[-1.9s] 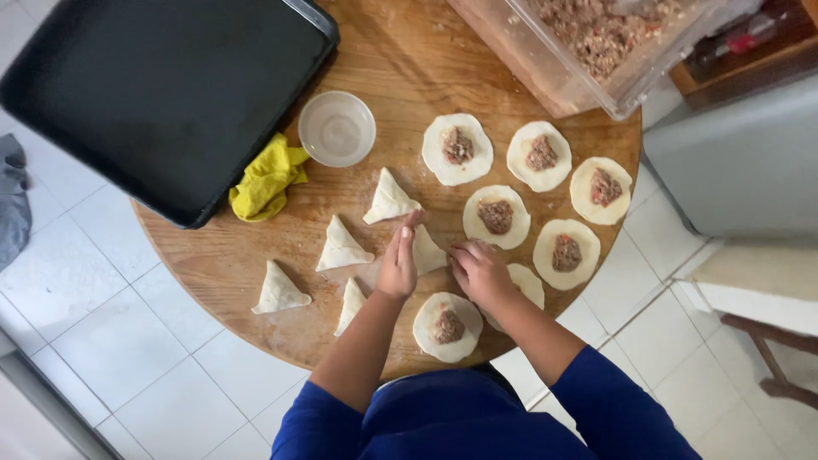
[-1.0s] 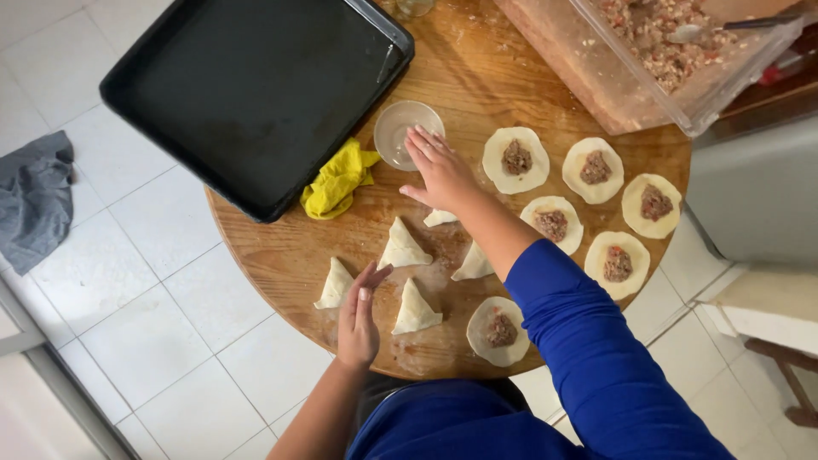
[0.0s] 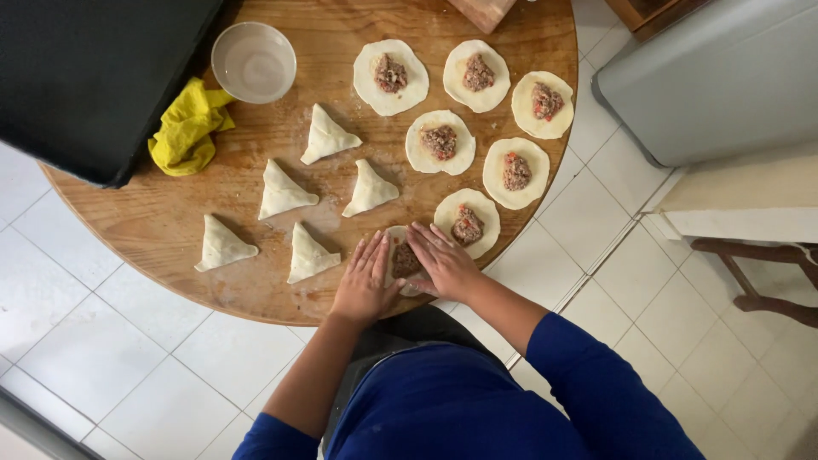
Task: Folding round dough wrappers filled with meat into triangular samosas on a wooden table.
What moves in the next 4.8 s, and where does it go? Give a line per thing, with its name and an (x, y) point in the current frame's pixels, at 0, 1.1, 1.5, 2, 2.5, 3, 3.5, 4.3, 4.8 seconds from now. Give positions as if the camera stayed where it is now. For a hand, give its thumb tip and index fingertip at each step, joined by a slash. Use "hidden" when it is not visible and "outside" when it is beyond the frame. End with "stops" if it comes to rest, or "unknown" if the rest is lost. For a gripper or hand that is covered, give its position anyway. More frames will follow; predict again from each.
left hand: (403, 280)/(385, 237) (384, 254)/(367, 243) (378, 242)/(367, 240) (387, 259)/(384, 246) (392, 260)/(391, 233) (405, 269)/(394, 229) (408, 275)/(405, 240) (325, 263)/(279, 226) (234, 249)/(190, 210)
right hand: (409, 284)/(410, 233) (435, 275)/(434, 245) (411, 241)/(415, 222) (409, 237)/(414, 227) (407, 237)/(411, 230) (415, 291)/(408, 263) (421, 295)/(419, 259) (373, 210)/(364, 173) (275, 143)/(285, 105)

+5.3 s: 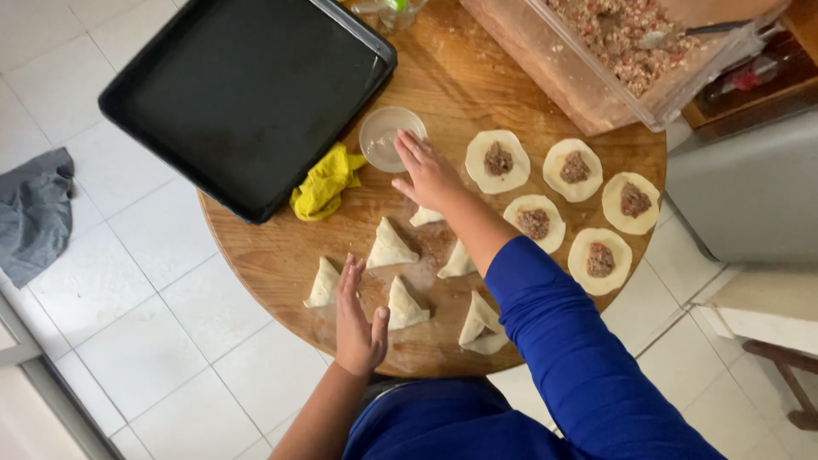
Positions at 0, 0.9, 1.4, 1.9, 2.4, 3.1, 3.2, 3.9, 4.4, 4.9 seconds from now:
meat-filled dough wrapper: (483, 326) (483, 326) (511, 318) (508, 318) (505, 318) (508, 314) (514, 314) (529, 314) (524, 314) (513, 316)
left hand: (386, 305)/(352, 265) (471, 349)/(476, 324) (481, 347)/(477, 320) (493, 345)/(490, 332) (491, 340)/(478, 324) (493, 329)/(475, 299) (508, 326)/(504, 308) (508, 304)/(504, 284) (503, 301)/(495, 275) (523, 281)/(507, 243)
right hand: (395, 185)/(399, 138) (492, 376)/(492, 336) (509, 343)/(507, 328) (504, 342)/(505, 335) (498, 325)/(490, 322) (507, 324)/(513, 316) (507, 323)/(509, 314) (512, 307)/(520, 300) (516, 326)/(514, 309) (541, 282)/(549, 254)

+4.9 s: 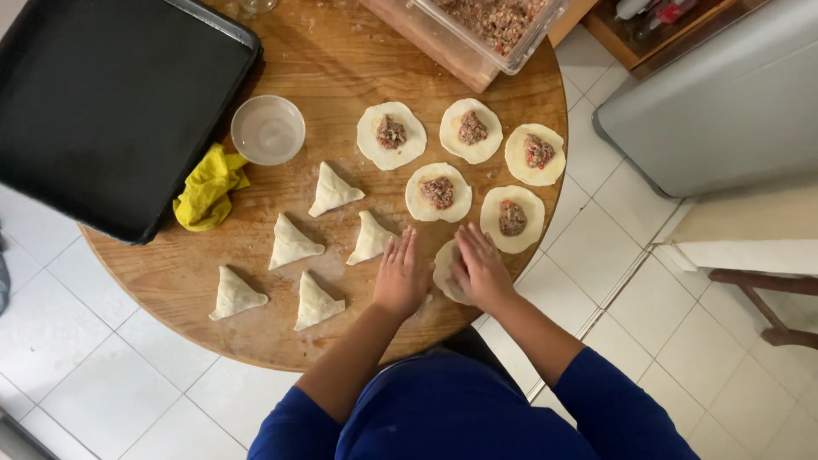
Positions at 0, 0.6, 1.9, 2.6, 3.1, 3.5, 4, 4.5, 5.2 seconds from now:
meat-filled dough wrapper: (407, 307) (390, 316) stops
meat-filled dough wrapper: (438, 193) (438, 193) (438, 193) (438, 193) (438, 193) (438, 193) (439, 214) (431, 215) (439, 220)
left hand: (434, 267)/(412, 230) (444, 233)/(415, 200) (460, 226)/(424, 203) (393, 243)/(388, 238) (388, 258)/(380, 253) (414, 241)/(401, 234) (417, 230)/(403, 226) (408, 218)/(399, 220) (428, 229)/(427, 211)
right hand: (451, 265)/(455, 236) (450, 232)/(445, 200) (461, 234)/(439, 200) (345, 183)/(321, 153) (313, 175)/(290, 150) (460, 212)/(442, 196) (471, 208)/(445, 196) (445, 202)/(445, 184) (441, 207)/(445, 200)

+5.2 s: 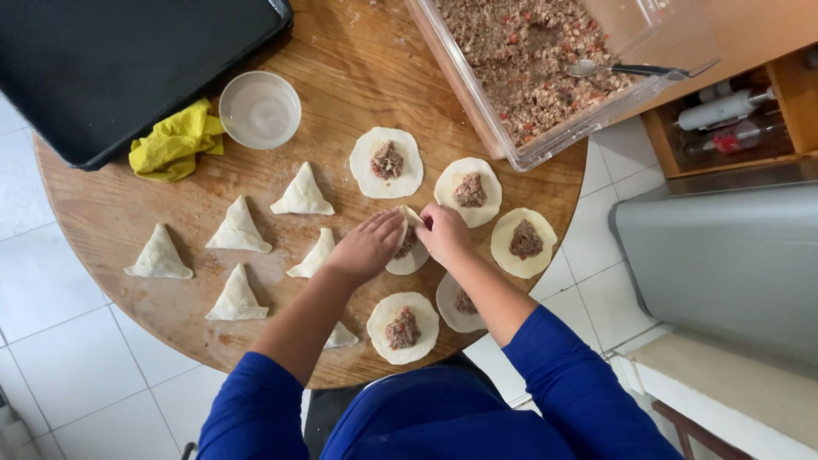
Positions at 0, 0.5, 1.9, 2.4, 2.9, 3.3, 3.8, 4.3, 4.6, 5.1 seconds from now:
left hand: (394, 244)/(400, 225) (398, 241)/(409, 209) (396, 289)/(375, 248) (300, 265)/(275, 235) (291, 265)/(272, 237) (352, 285)/(343, 257) (380, 290)/(370, 259) (384, 287)/(381, 258) (386, 287)/(383, 263) (394, 278)/(393, 259)
right hand: (416, 226)/(423, 220) (400, 239)/(406, 234) (426, 262)/(425, 245) (280, 167)/(276, 124) (309, 166)/(292, 146) (376, 296)/(380, 254) (396, 306)/(407, 263) (416, 289)/(415, 265) (418, 285)/(411, 271) (414, 279)/(415, 272)

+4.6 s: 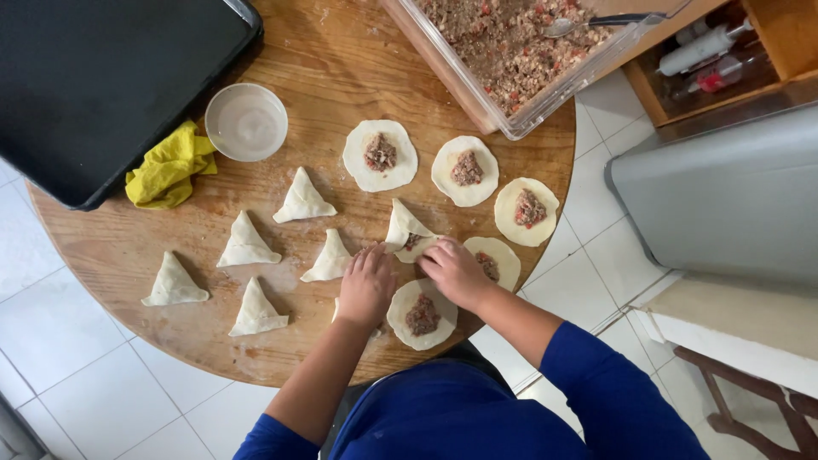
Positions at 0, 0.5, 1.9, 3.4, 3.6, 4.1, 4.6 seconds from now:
meat-filled dough wrapper: (409, 231) (404, 231) (399, 223) (419, 228) (420, 229) (408, 220) (377, 231)
left hand: (395, 276)/(389, 254) (402, 266)/(397, 249) (384, 241)/(381, 236) (413, 221)/(399, 197) (416, 223)/(400, 197) (412, 220)/(391, 191) (264, 265)/(251, 241)
right hand: (426, 270)/(417, 257) (422, 264)/(421, 258) (400, 239)/(405, 227) (429, 234)/(432, 224) (432, 246)/(425, 223) (439, 241)/(427, 216) (264, 177)/(253, 123)

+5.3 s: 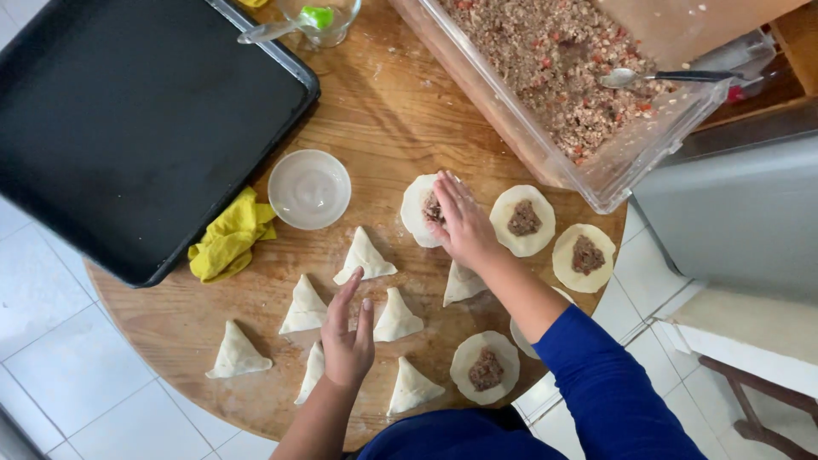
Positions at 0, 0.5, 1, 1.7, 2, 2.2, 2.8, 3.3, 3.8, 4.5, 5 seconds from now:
meat-filled dough wrapper: (428, 210) (428, 210) (434, 222) (440, 230) (438, 232) (434, 242) (443, 243) (438, 238) stops
left hand: (367, 302)/(359, 275) (404, 236)/(396, 219) (412, 205)/(403, 196) (430, 232)/(433, 215) (426, 237)/(433, 215) (432, 236)/(436, 196) (443, 241)/(438, 204) (434, 266)/(416, 227) (395, 292)/(385, 267) (344, 309)/(339, 296) (404, 288)/(404, 275)
right hand: (427, 222)/(438, 181) (443, 240)/(454, 189) (461, 272)/(467, 235) (452, 216)/(462, 212) (453, 217)/(456, 211) (438, 232)/(441, 228) (440, 277)/(446, 249) (446, 275)/(455, 253) (386, 249)/(376, 227) (376, 288)/(391, 238) (416, 297)/(433, 257)

